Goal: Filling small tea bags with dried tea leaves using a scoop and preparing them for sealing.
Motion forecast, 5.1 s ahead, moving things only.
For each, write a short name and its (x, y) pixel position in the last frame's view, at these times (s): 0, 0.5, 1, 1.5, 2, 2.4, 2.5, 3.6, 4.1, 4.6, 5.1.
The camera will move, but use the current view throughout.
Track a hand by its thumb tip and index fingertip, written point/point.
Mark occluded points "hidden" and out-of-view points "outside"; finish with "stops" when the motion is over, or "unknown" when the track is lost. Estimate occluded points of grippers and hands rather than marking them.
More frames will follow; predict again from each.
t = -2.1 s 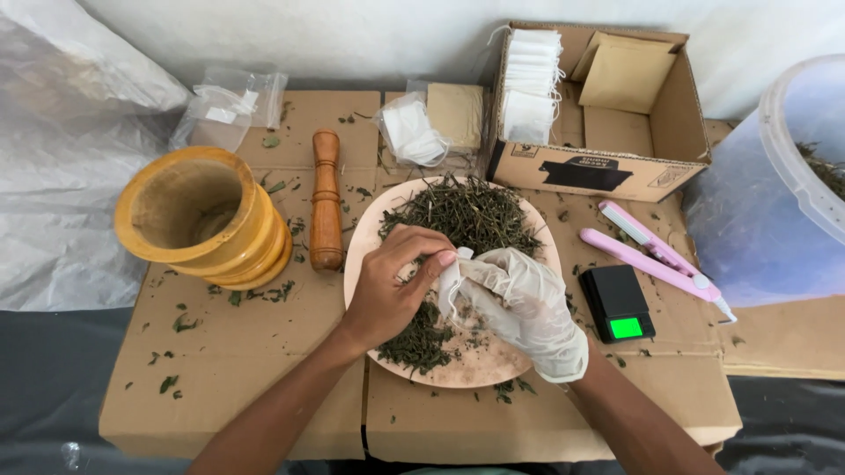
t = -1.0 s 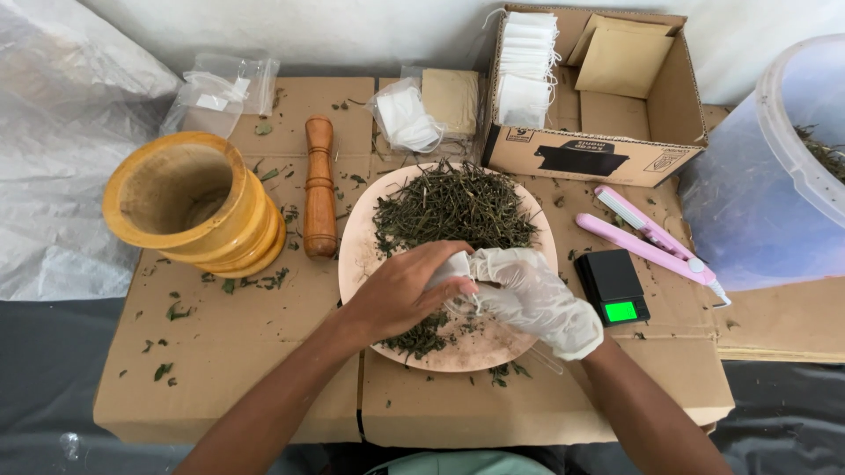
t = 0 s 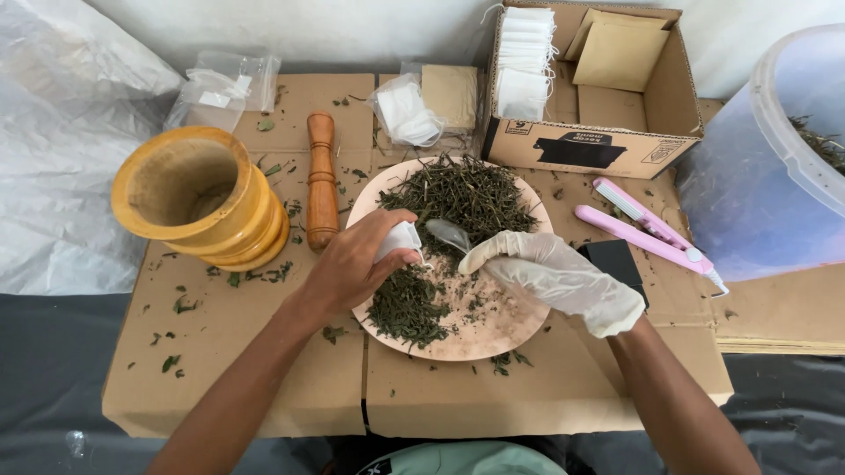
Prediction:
white drawstring tea bag: (401, 240) (396, 243) (395, 237) (396, 235) (395, 233) (392, 236) (394, 236) (403, 245) (412, 255) (408, 254) (411, 266)
clear plastic spoon: (473, 249) (481, 243) (450, 275) (461, 273) (445, 291) (465, 264) (489, 251) (491, 269) (493, 267) (500, 263) (523, 224)
left hand: (414, 254)/(413, 221) (417, 264)/(411, 217) (410, 256)/(407, 213) (413, 251)/(410, 211) (411, 248)/(408, 211) (411, 249)/(410, 212) (411, 250)/(411, 213) (401, 249)/(431, 236) (411, 250)/(441, 244) (423, 263)/(432, 236) (436, 301)/(435, 242)
right hand: (480, 259)/(455, 255) (495, 245)/(474, 234) (462, 270)/(449, 263) (465, 268)/(451, 264) (459, 279)/(446, 275) (491, 248)/(481, 243) (513, 239)/(503, 234) (499, 256)/(492, 259) (505, 255)/(494, 257) (519, 250)/(506, 249) (555, 205)/(536, 205)

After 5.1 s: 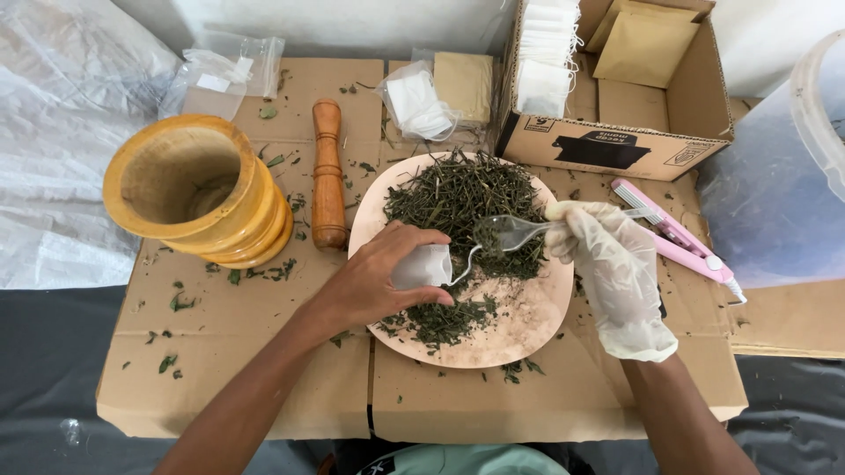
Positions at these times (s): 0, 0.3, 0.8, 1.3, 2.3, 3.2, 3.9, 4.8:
white drawstring tea bag: (422, 267) (419, 259) (424, 260) (420, 253) (421, 257) (425, 250) stops
clear plastic spoon: (544, 227) (537, 233) (498, 242) (460, 243) (449, 245) (460, 234) (529, 240) (514, 274)
left hand: (448, 304)/(448, 242) (447, 294)/(444, 233) (446, 290)/(448, 232) (446, 280)/(444, 223) (452, 286)/(436, 197) (443, 269)/(443, 208) (439, 264)/(439, 216) (444, 286)/(442, 215)
right hand: (577, 207)/(556, 206) (554, 225)/(535, 223) (498, 228)/(488, 231) (454, 230)/(444, 226) (456, 243)/(441, 230) (479, 218)/(463, 210) (542, 236)/(530, 236) (535, 257)/(519, 260)

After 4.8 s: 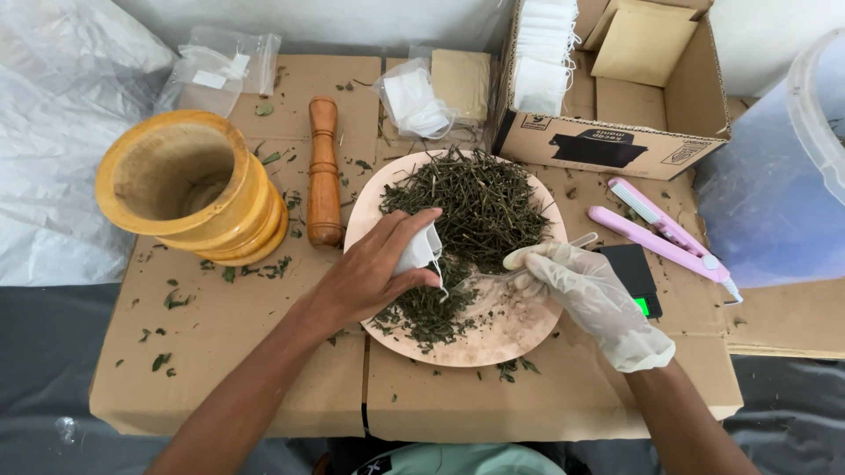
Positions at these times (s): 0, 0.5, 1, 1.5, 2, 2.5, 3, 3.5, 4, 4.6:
white drawstring tea bag: (420, 248) (427, 264) (426, 264) (420, 257) stops
clear plastic spoon: (508, 274) (529, 246) (451, 245) (510, 243) (509, 263) (483, 275) (529, 251) (477, 237) (450, 257) (496, 272)
left hand: (438, 286)/(436, 215) (448, 302)/(449, 229) (441, 294)/(444, 236) (437, 282)/(440, 219) (435, 281)/(433, 218) (434, 286)/(433, 223) (437, 292)/(436, 227) (441, 297)/(440, 231) (437, 298)/(437, 230) (438, 286)/(435, 224)
right hand: (529, 257)/(514, 260) (548, 224)/(530, 225) (459, 228)/(448, 226) (521, 242)/(505, 236) (512, 250)/(498, 249) (504, 253)/(488, 260) (554, 228)/(535, 228) (478, 223)/(463, 221) (466, 252)/(452, 244) (510, 260)/(496, 266)

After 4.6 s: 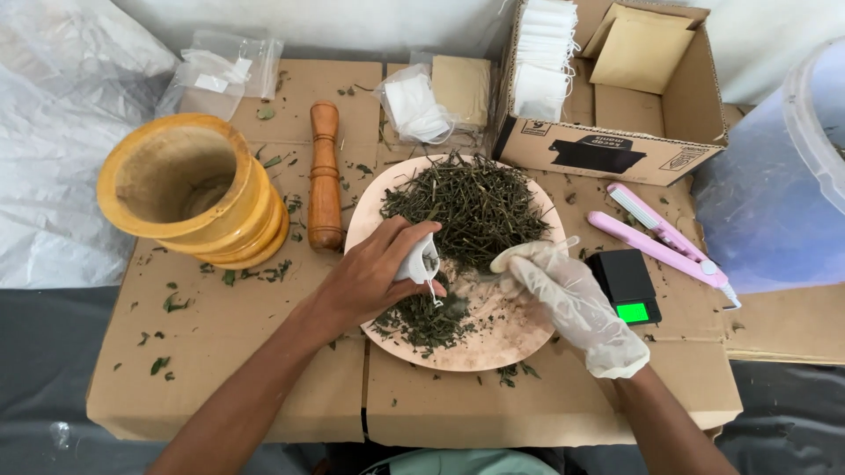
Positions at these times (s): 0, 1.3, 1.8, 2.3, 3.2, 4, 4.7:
clear plastic spoon: (496, 276) (504, 291) (493, 288) (522, 258) (447, 246) (471, 253) (493, 237)
right hand: (510, 263)/(496, 270) (517, 282)/(504, 297) (516, 274)/(494, 283) (545, 245)/(527, 244) (464, 237)/(451, 225) (485, 265)/(462, 252) (518, 245)/(495, 229)

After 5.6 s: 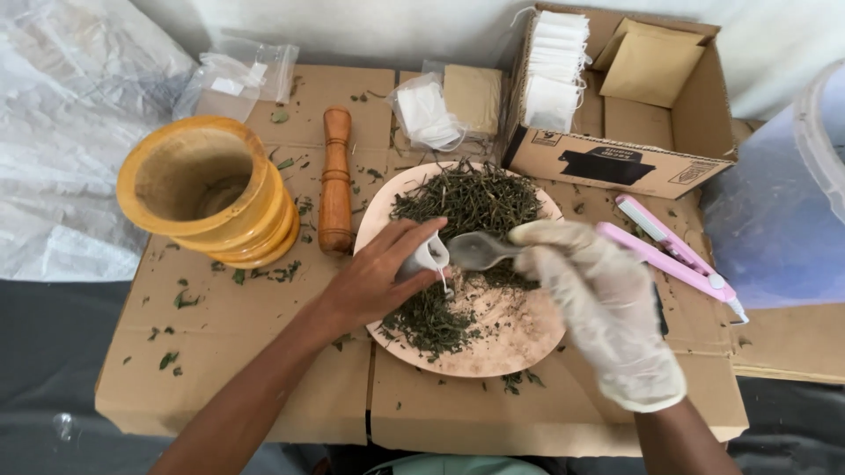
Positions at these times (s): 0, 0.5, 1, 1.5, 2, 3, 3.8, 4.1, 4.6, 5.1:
clear plastic spoon: (507, 251) (481, 296) (530, 289) (479, 285) (535, 273) (515, 252) (476, 284) (496, 278) (489, 285) (511, 268)
left hand: (437, 262)/(444, 213) (436, 264)/(442, 212) (440, 272)/(438, 220) (439, 275)/(442, 225) (443, 291)/(444, 230) (441, 274)/(443, 226) stops
right hand: (541, 257)/(537, 230) (512, 311)/(499, 291) (532, 288)/(529, 288) (488, 269)/(478, 275) (574, 258)/(555, 255) (557, 239)/(537, 231) (492, 261)/(476, 275) (515, 258)/(502, 268) (495, 265)/(481, 280) (543, 242)/(522, 253)

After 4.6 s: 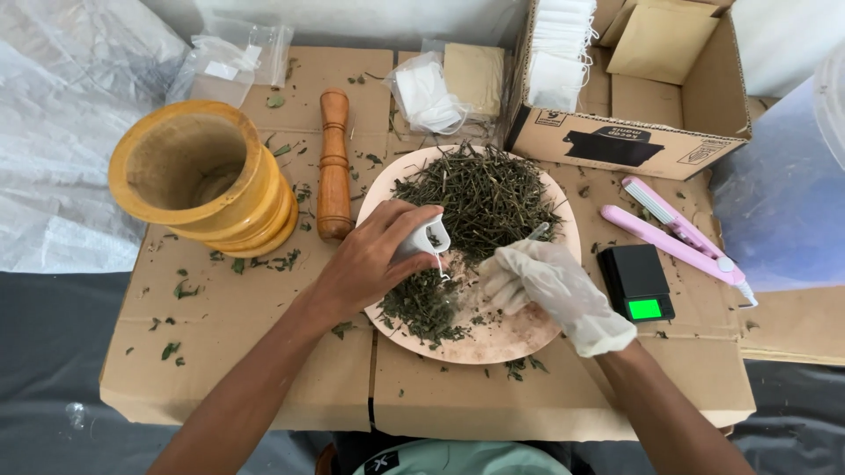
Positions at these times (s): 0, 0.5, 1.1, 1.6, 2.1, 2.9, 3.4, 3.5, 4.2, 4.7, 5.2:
white drawstring tea bag: (425, 237) (422, 236) (428, 249) (422, 250) (422, 242) (417, 239) (418, 238) (418, 238) (423, 241) (416, 235) (423, 255)
clear plastic spoon: (486, 274) (508, 256) (491, 228) (494, 245) (498, 261) (472, 287) (499, 279) (507, 283) (490, 279) (488, 266) (538, 249)
right hand: (491, 253)/(478, 269) (540, 229)/(519, 241) (499, 206)/(482, 213) (460, 245)/(448, 234) (510, 255)/(488, 252) (491, 304)/(477, 280) (517, 286)/(503, 269) (528, 277)/(511, 264) (494, 260)/(483, 272) (514, 247)/(493, 256) (569, 224)/(550, 230)

